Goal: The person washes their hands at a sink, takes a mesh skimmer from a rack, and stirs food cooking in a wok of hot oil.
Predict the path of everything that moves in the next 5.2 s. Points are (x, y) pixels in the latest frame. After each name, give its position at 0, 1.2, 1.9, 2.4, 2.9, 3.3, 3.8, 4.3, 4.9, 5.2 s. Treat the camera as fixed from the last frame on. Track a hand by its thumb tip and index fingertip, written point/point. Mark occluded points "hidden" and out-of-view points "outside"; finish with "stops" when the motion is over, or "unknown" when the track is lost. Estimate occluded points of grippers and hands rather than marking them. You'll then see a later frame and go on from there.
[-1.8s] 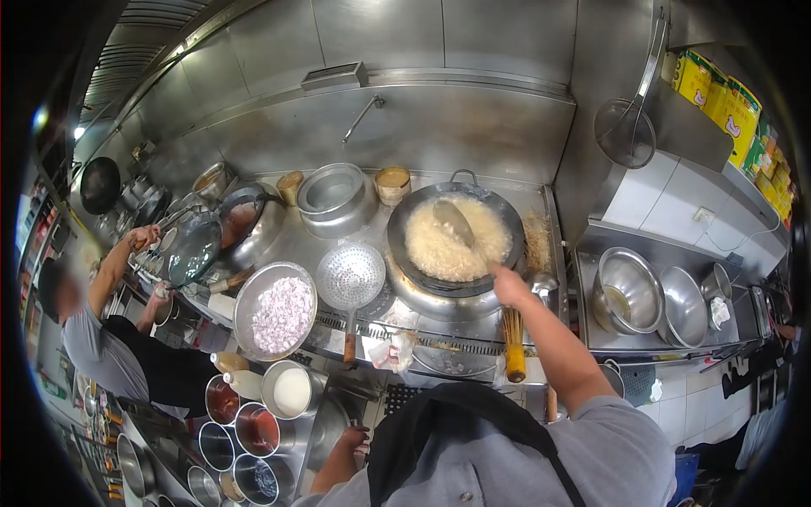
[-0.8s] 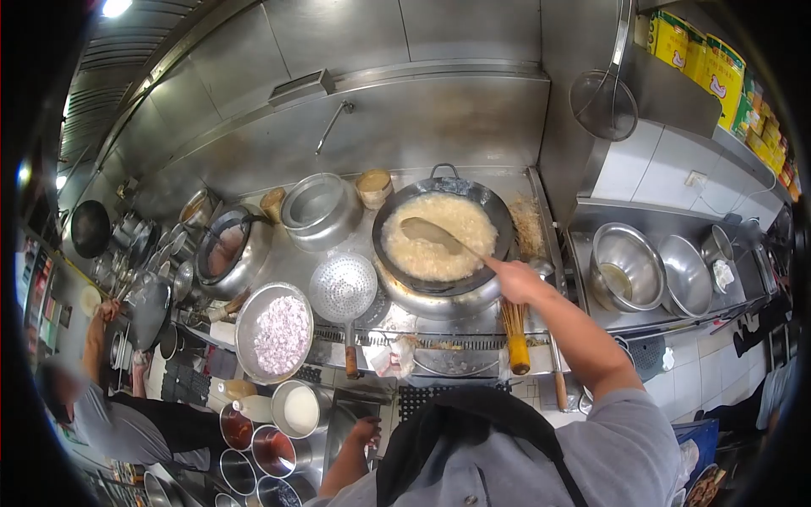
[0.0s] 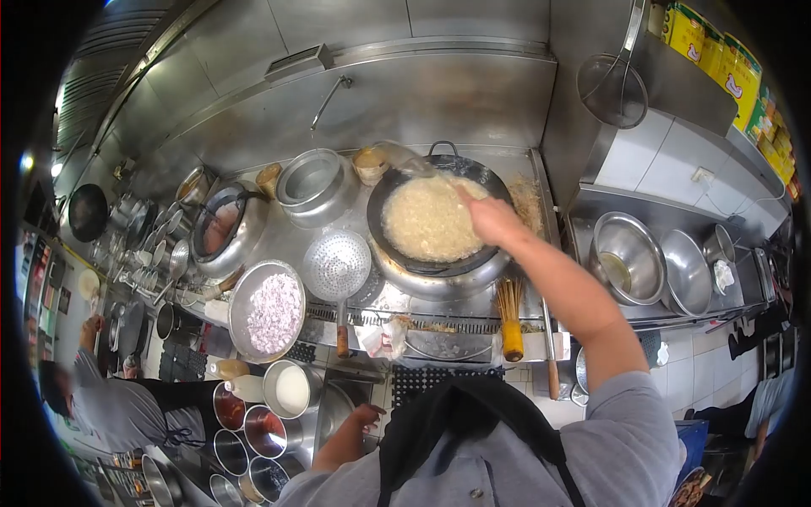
long-handled wire mesh skimmer: (405, 161) (468, 173) (425, 180) (480, 158) (441, 200) (430, 192) (423, 192) (430, 193) (427, 201) (422, 193)
left hand: (375, 419)/(385, 412) (371, 423)/(377, 417) (366, 413)/(372, 407) (375, 406)/(379, 398) (364, 427)/(375, 421) (364, 404)/(370, 399) (364, 413)/(374, 406) (373, 418)/(380, 410) (360, 411)/(368, 403) (369, 413)/(376, 405)
right hand: (487, 223)/(467, 193) (508, 229)/(501, 210) (501, 228)/(487, 206) (534, 217)/(525, 194) (481, 252)/(473, 238) (486, 251)/(480, 233) (487, 254)/(480, 234) (504, 271)/(492, 241) (490, 295)/(481, 261) (475, 283)/(470, 253)

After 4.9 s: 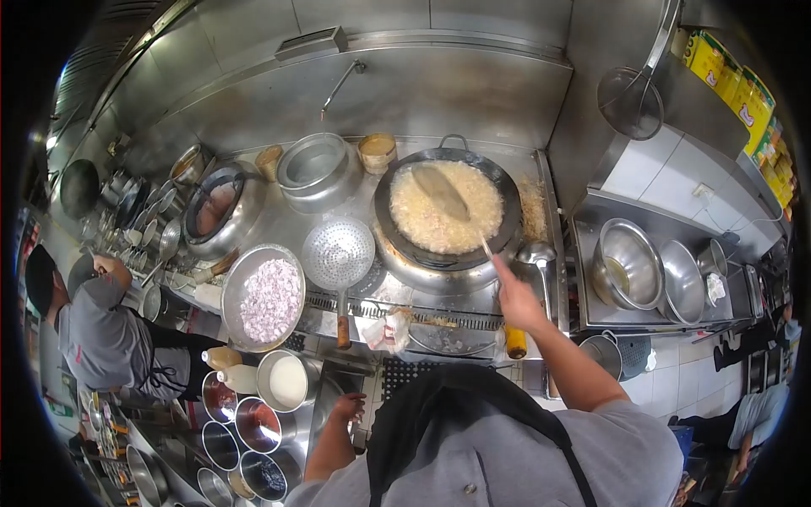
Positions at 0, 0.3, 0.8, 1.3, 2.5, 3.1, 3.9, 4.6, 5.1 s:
long-handled wire mesh skimmer: (441, 193) (435, 184) (443, 173) (441, 213) (439, 217) (439, 217) (437, 218) (439, 200) (507, 154)
perforated steel strainer with wooden handle: (338, 252) (338, 252) (338, 252) (338, 252) (338, 252) (328, 227) (336, 197) (335, 200) (332, 219)
left hand: (358, 405)/(365, 397) (366, 407)/(373, 399) (362, 408)/(371, 402) (397, 368)/(384, 357) (367, 388)/(366, 388) (357, 291)/(351, 288) (322, 240)/(316, 224) (321, 254)/(312, 233) (342, 301)/(334, 283)
right hand: (506, 291)/(499, 257) (491, 278)/(487, 248) (501, 267)/(494, 233) (504, 288)/(494, 260) (454, 426)/(446, 412) (529, 358)/(519, 346) (500, 300)/(502, 266) (500, 275)/(494, 251) (560, 234)/(556, 201)

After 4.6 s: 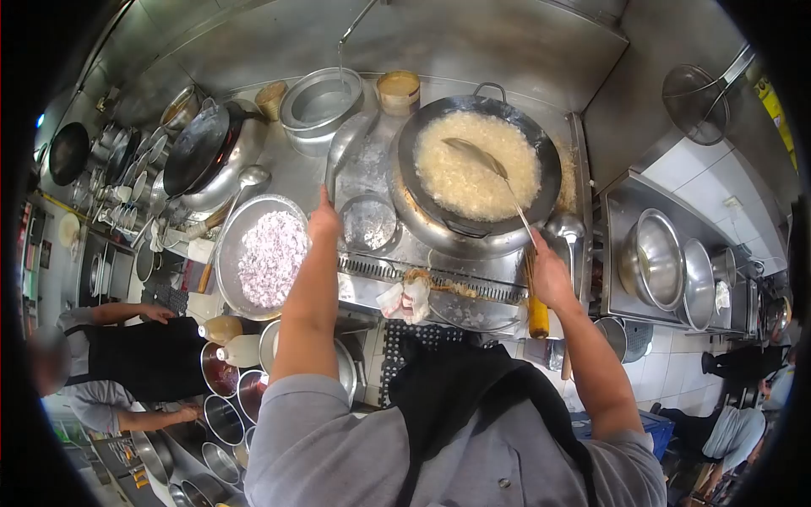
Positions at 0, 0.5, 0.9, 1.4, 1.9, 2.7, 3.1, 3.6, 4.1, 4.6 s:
long-handled wire mesh skimmer: (475, 157) (560, 119) (523, 136) (477, 133) (479, 131) (473, 167) (509, 150) (459, 163) (486, 151) (502, 120)
perforated steel strainer with wooden handle: (348, 144) (347, 170) (365, 226) stops
left hand: (332, 210)/(322, 185) (360, 271)/(349, 248) (373, 308)/(373, 306) (362, 349)/(355, 343) (374, 369)/(370, 360) (367, 367)/(368, 360) (360, 374)/(361, 365) (370, 379)/(369, 371) (388, 378)/(385, 364) (377, 384)/(375, 371)
right hand: (545, 260)/(540, 231) (614, 227)/(614, 189) (578, 214)/(569, 188) (551, 214)/(543, 192) (585, 228)/(578, 199) (537, 284)/(531, 249) (545, 281)/(549, 245) (543, 269)/(532, 230) (590, 212)/(568, 175) (599, 216)/(585, 180)

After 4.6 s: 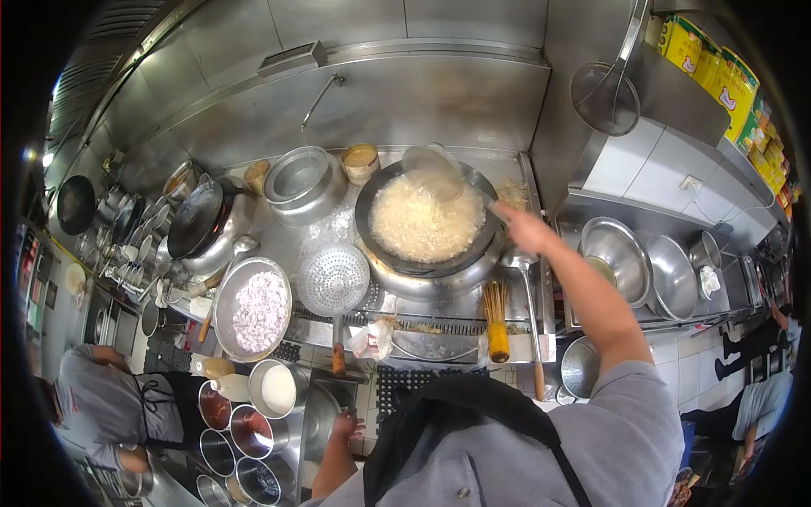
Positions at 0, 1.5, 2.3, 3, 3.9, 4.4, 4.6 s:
long-handled wire mesh skimmer: (433, 172) (441, 171) (418, 201) (394, 195) (515, 158) (474, 153) (468, 181)
left hand: (357, 420)/(355, 410) (355, 405)/(358, 395) (349, 419)/(350, 411) (399, 384)/(399, 378) (344, 419)/(346, 411) (343, 435)/(343, 427) (344, 427)/(345, 418)
right hand: (517, 231)/(497, 203) (511, 229)/(497, 202) (459, 254)/(452, 235) (488, 261)/(473, 233) (537, 235)/(539, 210) (531, 231)/(524, 199) (515, 245)/(509, 218)

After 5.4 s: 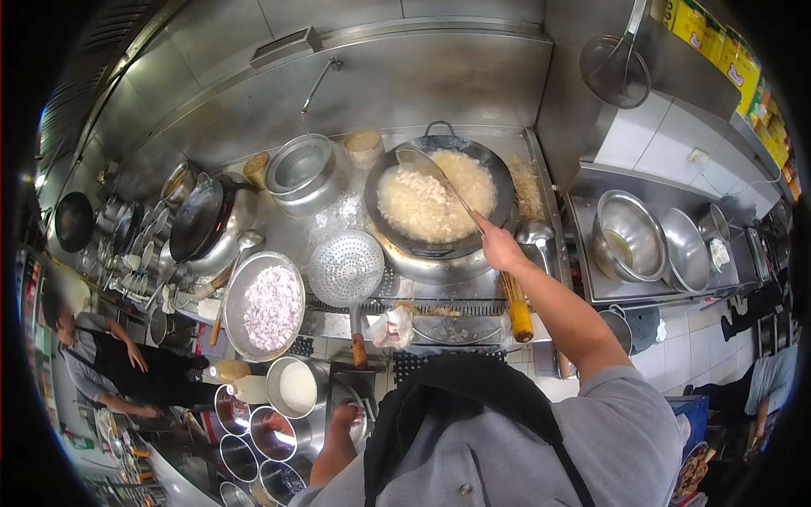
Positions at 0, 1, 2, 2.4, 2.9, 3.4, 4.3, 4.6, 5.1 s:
long-handled wire mesh skimmer: (423, 171) (423, 208) (432, 155) (417, 166) (425, 143) (407, 182) (455, 181) (449, 172) (423, 188)
left hand: (355, 409)/(355, 400) (379, 388)/(379, 380) (365, 387)/(370, 383) (380, 387)/(387, 380) (374, 387)/(378, 383) (374, 402)/(378, 398) (381, 406)/(384, 399) (370, 400)/(375, 395) (373, 389)/(376, 386)
right hand: (489, 238)/(480, 211) (509, 266)/(486, 234) (491, 245)/(483, 218) (481, 248)/(474, 219) (482, 231)/(474, 203) (463, 252)/(455, 228) (522, 257)/(508, 227) (521, 266)/(506, 231) (533, 278)/(513, 245)

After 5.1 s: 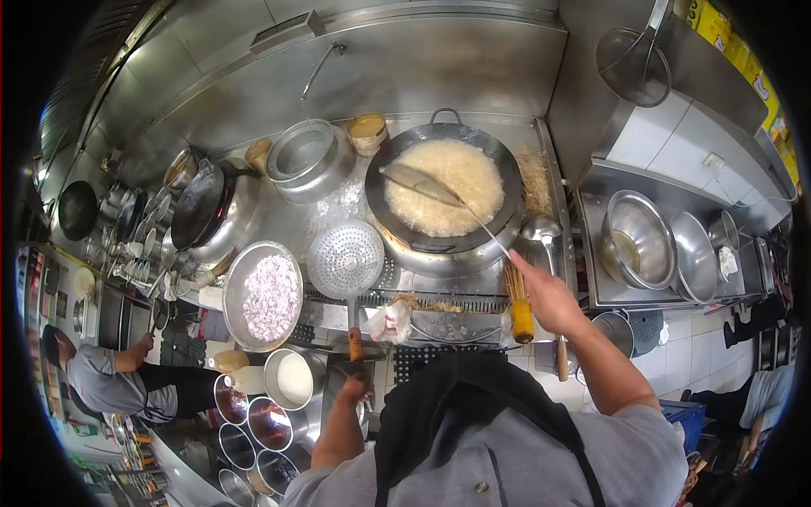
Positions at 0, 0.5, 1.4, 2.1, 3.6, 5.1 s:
long-handled wire mesh skimmer: (422, 185) (447, 220) (444, 175) (466, 130) (423, 184) (470, 137)
left hand: (370, 382)/(373, 379) (362, 392)/(366, 388) (364, 395)/(367, 389) (361, 398)/(366, 393) (371, 388)/(374, 381) (376, 391)/(379, 386)
right hand: (535, 286)/(516, 251) (541, 292)/(518, 261) (517, 242)/(497, 214) (537, 222)/(523, 187) (471, 256)/(470, 235) (534, 234)/(529, 200)

